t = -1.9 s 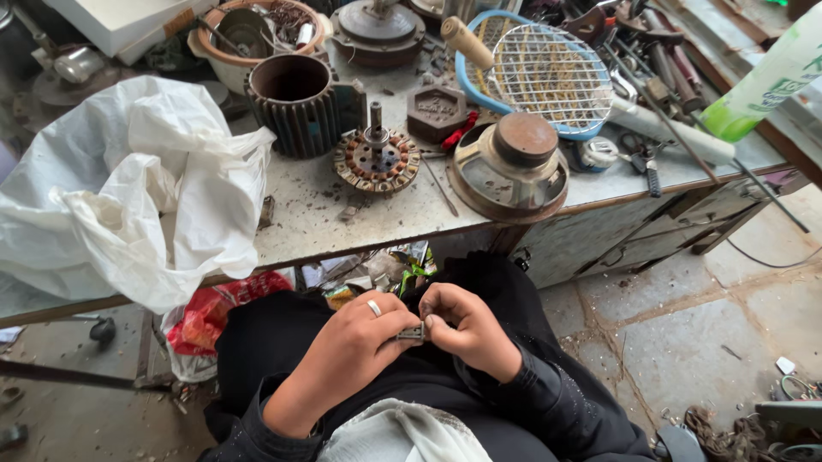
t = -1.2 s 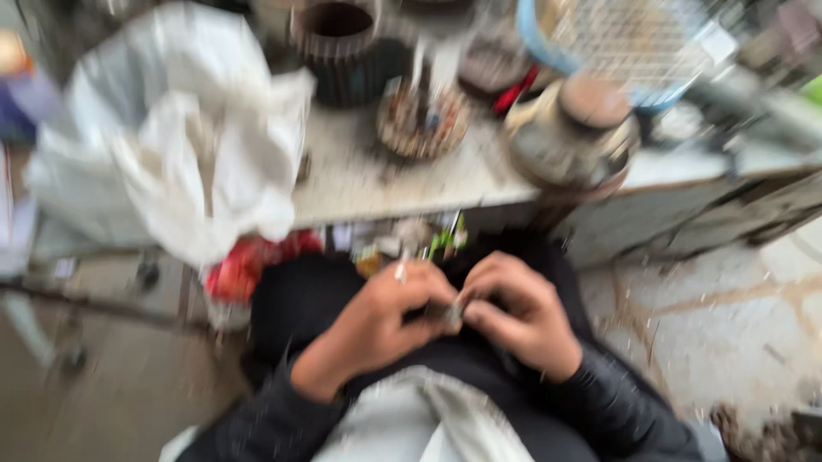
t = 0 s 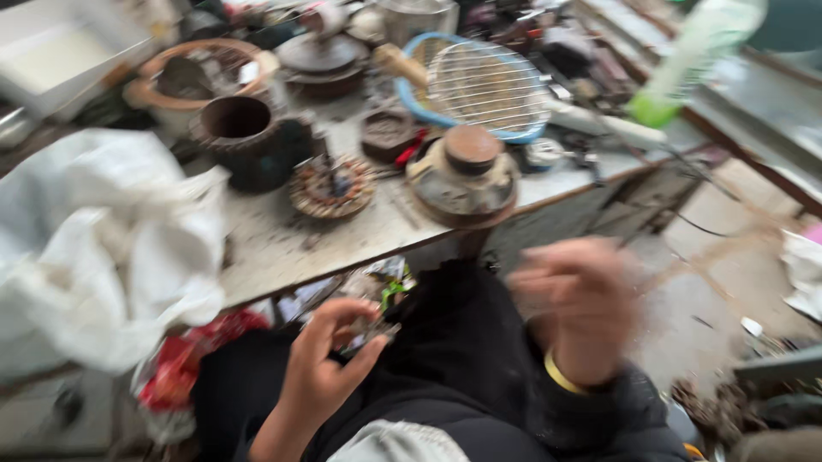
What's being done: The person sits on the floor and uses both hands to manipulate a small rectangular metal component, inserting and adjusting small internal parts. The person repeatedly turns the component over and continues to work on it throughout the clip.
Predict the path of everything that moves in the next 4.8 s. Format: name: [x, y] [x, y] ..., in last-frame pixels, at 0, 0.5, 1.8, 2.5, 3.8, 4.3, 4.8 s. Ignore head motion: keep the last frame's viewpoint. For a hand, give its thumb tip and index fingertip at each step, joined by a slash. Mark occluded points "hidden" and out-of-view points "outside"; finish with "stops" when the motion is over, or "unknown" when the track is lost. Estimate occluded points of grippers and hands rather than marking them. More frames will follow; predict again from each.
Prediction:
left hand: [381, 340]/[369, 312] [386, 355]/[393, 329] [368, 332]/[371, 307] [393, 362]/[387, 321] [392, 357]/[374, 303] [383, 350]/[373, 299] [388, 355]/[382, 305]
right hand: [567, 267]/[560, 251] [399, 360]/[394, 336] [395, 349]/[393, 337] [408, 348]/[402, 338] [407, 339]/[397, 329] [404, 342]/[385, 324] [403, 347]/[397, 332]

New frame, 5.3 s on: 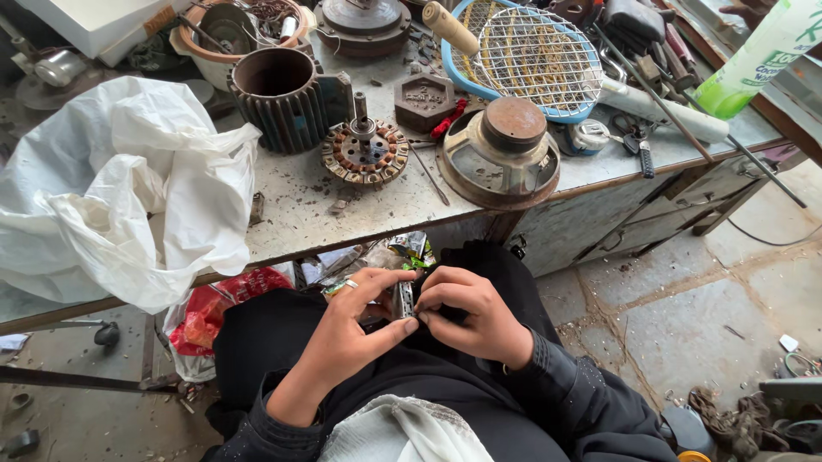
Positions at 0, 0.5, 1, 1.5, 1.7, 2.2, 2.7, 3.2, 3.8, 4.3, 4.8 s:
small rectangular metal component: [403, 300] [409, 305] [399, 294] [411, 301] [417, 300] [417, 303] [398, 324] [387, 310] [384, 291] [392, 310] [393, 303]
left hand: [414, 325]/[415, 278] [413, 332]/[422, 281] [410, 319]/[407, 268] [408, 320]/[425, 283] [417, 330]/[419, 283] [421, 351]/[411, 280] [412, 339]/[407, 314] [409, 328]/[393, 279] [402, 308]/[380, 272] [401, 324]/[388, 289] [394, 324]/[390, 276]
right hand: [429, 316]/[424, 308] [424, 314]/[422, 308] [418, 308]/[416, 296] [424, 312]/[422, 295] [437, 308]/[435, 297] [444, 324]/[444, 307] [416, 330]/[415, 313] [418, 320]/[423, 314] [415, 299]/[417, 292] [415, 318]/[411, 308] [422, 316]/[419, 310]

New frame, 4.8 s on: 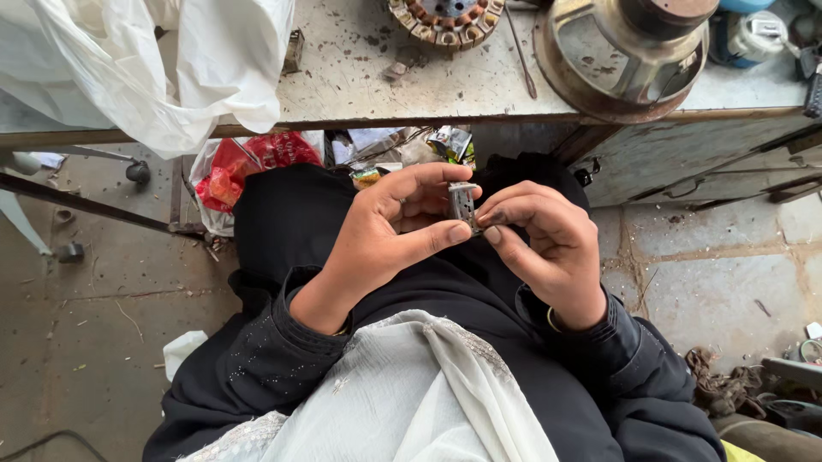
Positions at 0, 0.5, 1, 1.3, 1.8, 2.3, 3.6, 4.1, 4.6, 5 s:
small rectangular metal component: [462, 207] [469, 212] [471, 210] [471, 218] [474, 224] [476, 238] [469, 194] [452, 195] [435, 203] [431, 207]
left hand: [462, 233]/[466, 172] [466, 239]/[475, 179] [467, 236]/[478, 178] [465, 240]/[478, 188] [470, 242]/[481, 194] [462, 238]/[492, 208] [471, 232]/[476, 157] [444, 218]/[447, 166] [421, 203]/[426, 179] [427, 224]/[426, 183]
right hand: [492, 230]/[492, 222] [491, 239]/[493, 226] [488, 238]/[486, 224] [487, 235]/[486, 224] [494, 238]/[497, 226] [480, 232]/[479, 217] [491, 209]/[489, 203] [482, 206]/[479, 191] [461, 208]/[465, 194] [462, 207]/[465, 188]

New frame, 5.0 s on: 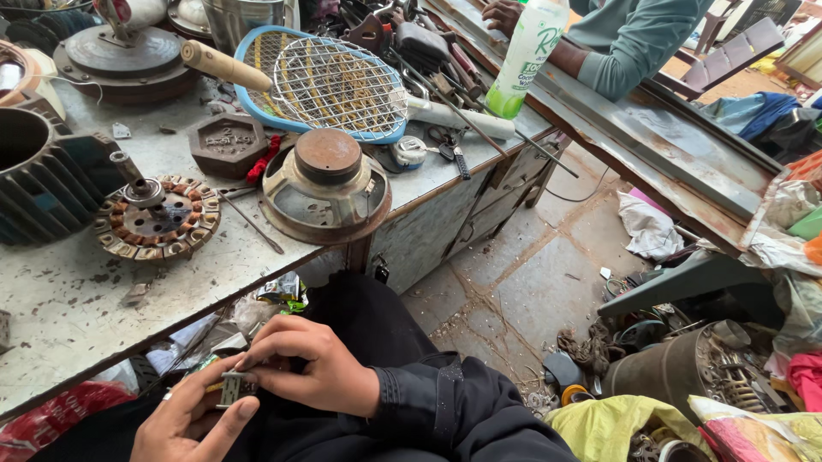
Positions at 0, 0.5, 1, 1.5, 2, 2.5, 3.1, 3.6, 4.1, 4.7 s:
small rectangular metal component: [235, 389] [228, 392] [228, 387] [227, 387] [238, 377] [240, 371] [241, 368] [240, 368] [242, 368] [239, 385]
left hand: [248, 401]/[234, 362] [241, 407]/[230, 368] [224, 393]/[237, 366] [211, 387]/[246, 366] [243, 387]/[260, 355] [224, 374]/[265, 351] [244, 379]/[260, 346] [254, 381]/[250, 343] [260, 386]/[243, 343] [258, 402]/[214, 372]
right hand: [251, 379]/[243, 364] [248, 386]/[238, 367] [247, 378]/[238, 362] [242, 377]/[241, 363] [247, 376]/[251, 360] [249, 372]/[258, 361] [259, 362]/[260, 352] [249, 360]/[248, 345] [259, 357]/[253, 347] [279, 368]/[269, 357]

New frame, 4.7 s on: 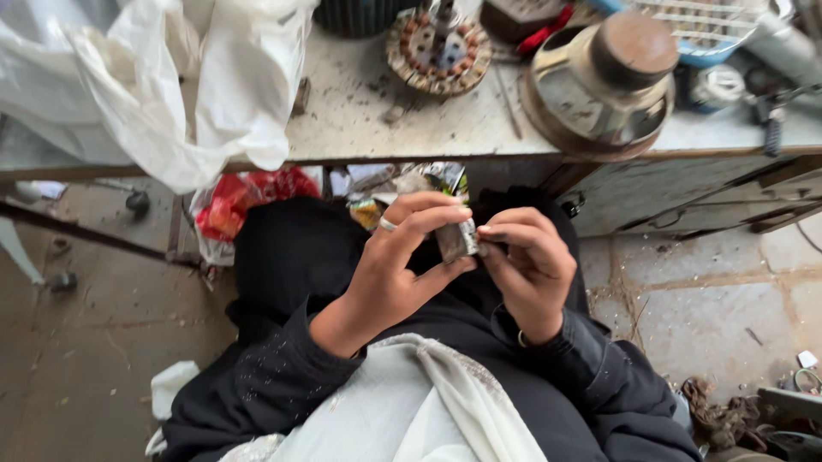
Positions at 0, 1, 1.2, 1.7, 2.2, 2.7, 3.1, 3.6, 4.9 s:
small rectangular metal component: [457, 239] [455, 254] [459, 260] [450, 270] [452, 262] [450, 263] [437, 259] [424, 256] [448, 277]
left hand: [470, 263]/[461, 215] [467, 283]/[468, 233] [459, 284]/[475, 244] [456, 289]/[469, 246] [449, 278]/[472, 242] [438, 277]/[463, 244] [413, 260]/[436, 251] [407, 278]/[432, 239] [443, 299]/[471, 268]
right hand: [485, 244]/[488, 230] [479, 265]/[483, 253] [480, 272]/[476, 257] [468, 277]/[450, 267] [468, 263]/[463, 255] [461, 267]/[450, 258] [457, 278]/[460, 274] [441, 278]/[431, 267] [458, 288]/[441, 267]

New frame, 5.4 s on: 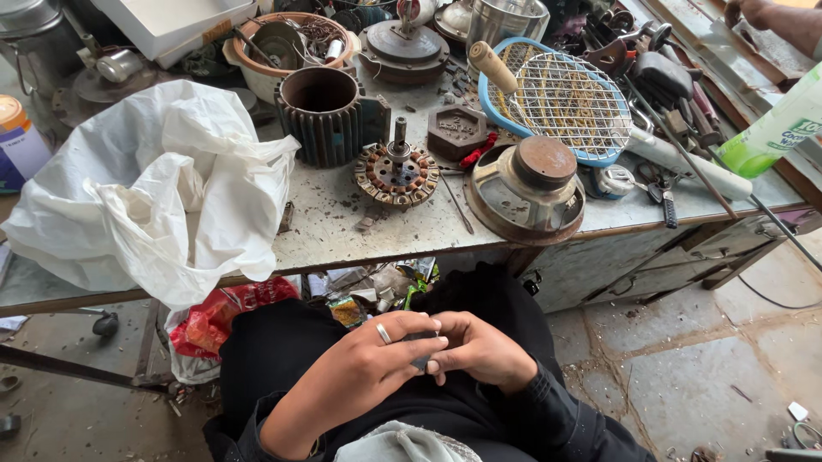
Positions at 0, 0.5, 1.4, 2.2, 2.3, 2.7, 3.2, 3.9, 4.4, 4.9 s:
small rectangular metal component: [421, 349] [425, 349] [420, 321] [418, 322] [421, 322] [418, 324] [407, 317] [391, 325] [389, 331] [401, 337]
left hand: [419, 372]/[441, 344] [425, 372]/[443, 339] [425, 341]/[428, 307] [429, 346]/[427, 306] [430, 345]/[427, 306] [431, 345]/[426, 303] [402, 317]/[423, 313] [419, 324]/[424, 324] [422, 326]/[420, 322] [429, 324]/[427, 316]
right hand: [425, 361]/[412, 346] [440, 358]/[424, 350] [448, 328]/[443, 326] [449, 322]/[443, 323] [450, 321]/[443, 323] [448, 321]/[447, 310] [460, 302]/[453, 306] [436, 324]/[435, 314] [435, 333]/[436, 324] [444, 326]/[444, 318]

